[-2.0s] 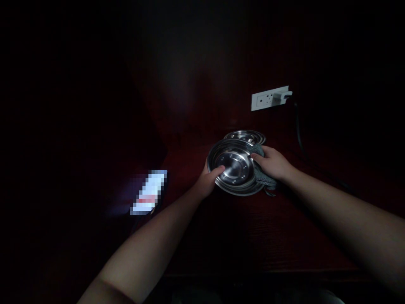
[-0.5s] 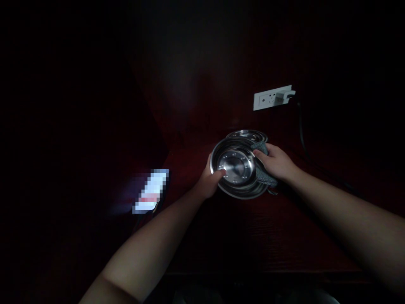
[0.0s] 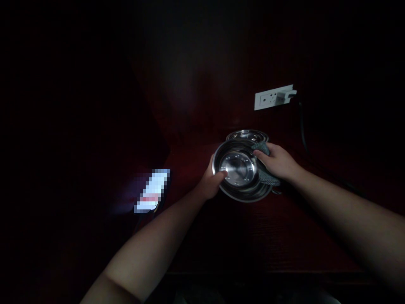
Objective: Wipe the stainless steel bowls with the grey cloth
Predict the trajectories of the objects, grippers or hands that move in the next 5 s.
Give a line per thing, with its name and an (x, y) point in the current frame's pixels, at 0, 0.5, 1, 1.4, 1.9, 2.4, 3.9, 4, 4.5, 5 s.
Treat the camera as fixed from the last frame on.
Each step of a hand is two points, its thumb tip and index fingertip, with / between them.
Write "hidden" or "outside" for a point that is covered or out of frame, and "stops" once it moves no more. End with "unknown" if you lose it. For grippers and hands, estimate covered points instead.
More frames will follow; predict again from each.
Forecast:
stainless steel bowl: (242, 171) (244, 171) (244, 171) (242, 165) (244, 166) (245, 171) (249, 177) (248, 176) (239, 160) (241, 160)
left hand: (229, 171)/(225, 151) (231, 172)/(226, 150) (234, 177)/(223, 149) (237, 181)/(221, 145) (236, 183)/(224, 146) (233, 177)/(225, 147) (234, 178)/(231, 153) (233, 173)/(228, 151) (235, 176)/(221, 149) (235, 177)/(222, 147)

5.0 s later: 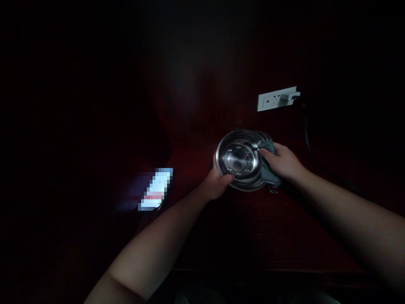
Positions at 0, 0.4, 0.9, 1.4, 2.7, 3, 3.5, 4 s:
stainless steel bowl: (243, 160) (243, 160) (245, 163) (245, 163) (248, 164) (249, 163) (250, 165) (243, 158)
grey cloth: (269, 167) (267, 166) (269, 164) (269, 165) (270, 157) (270, 157) (271, 154) (268, 161)
right hand: (259, 151)/(257, 153) (260, 149)/(258, 150) (260, 149)/(258, 149) (260, 149)/(259, 149) (263, 148)/(262, 148) (262, 148)/(262, 148) (263, 148)/(268, 149) (264, 145)/(263, 147)

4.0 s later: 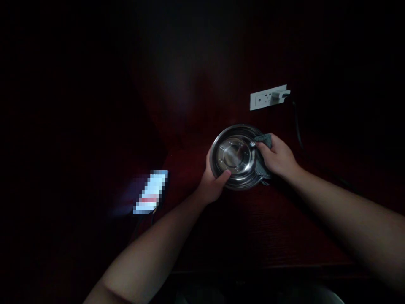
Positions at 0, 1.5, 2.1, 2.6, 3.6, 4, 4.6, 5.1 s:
stainless steel bowl: (237, 157) (242, 163) (238, 163) (241, 166) (243, 168) (244, 169) (247, 173) (248, 175)
left hand: (232, 171)/(214, 145) (231, 175)/(221, 144) (235, 182)/(217, 143) (236, 181)/(222, 143) (238, 186)/(224, 147) (239, 187)/(226, 147) (239, 187)/(228, 149) (239, 187)/(229, 150)
right hand: (257, 144)/(256, 145) (257, 146)/(263, 149) (253, 145)/(251, 144) (253, 147)/(253, 147) (253, 148)/(252, 148) (253, 149)/(252, 148) (251, 151)/(251, 150) (251, 152)/(252, 151)

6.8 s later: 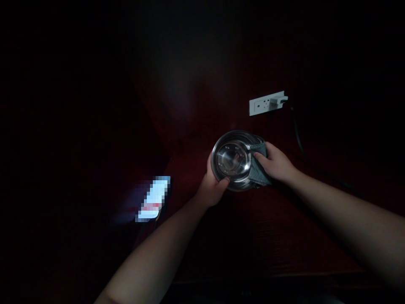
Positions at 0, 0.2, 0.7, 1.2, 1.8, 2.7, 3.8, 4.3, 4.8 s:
stainless steel bowl: (237, 160) (237, 162) (239, 165) (244, 169) (241, 165) (244, 168) (245, 169) (245, 170) (241, 167)
right hand: (254, 153)/(252, 149) (254, 153)/(253, 148) (255, 154)/(254, 150) (254, 154)/(255, 152) (255, 151)/(258, 150) (255, 153)/(258, 152) (255, 153)/(257, 152) (255, 153)/(258, 152) (256, 152)/(261, 153)

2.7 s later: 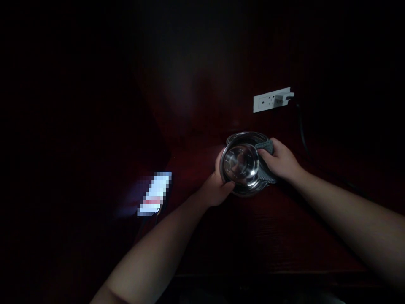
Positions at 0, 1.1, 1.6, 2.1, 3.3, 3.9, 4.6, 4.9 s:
left hand: (239, 184)/(223, 149) (239, 185)/(224, 150) (240, 185)/(225, 150) (235, 176)/(216, 148) (240, 187)/(227, 151) stops

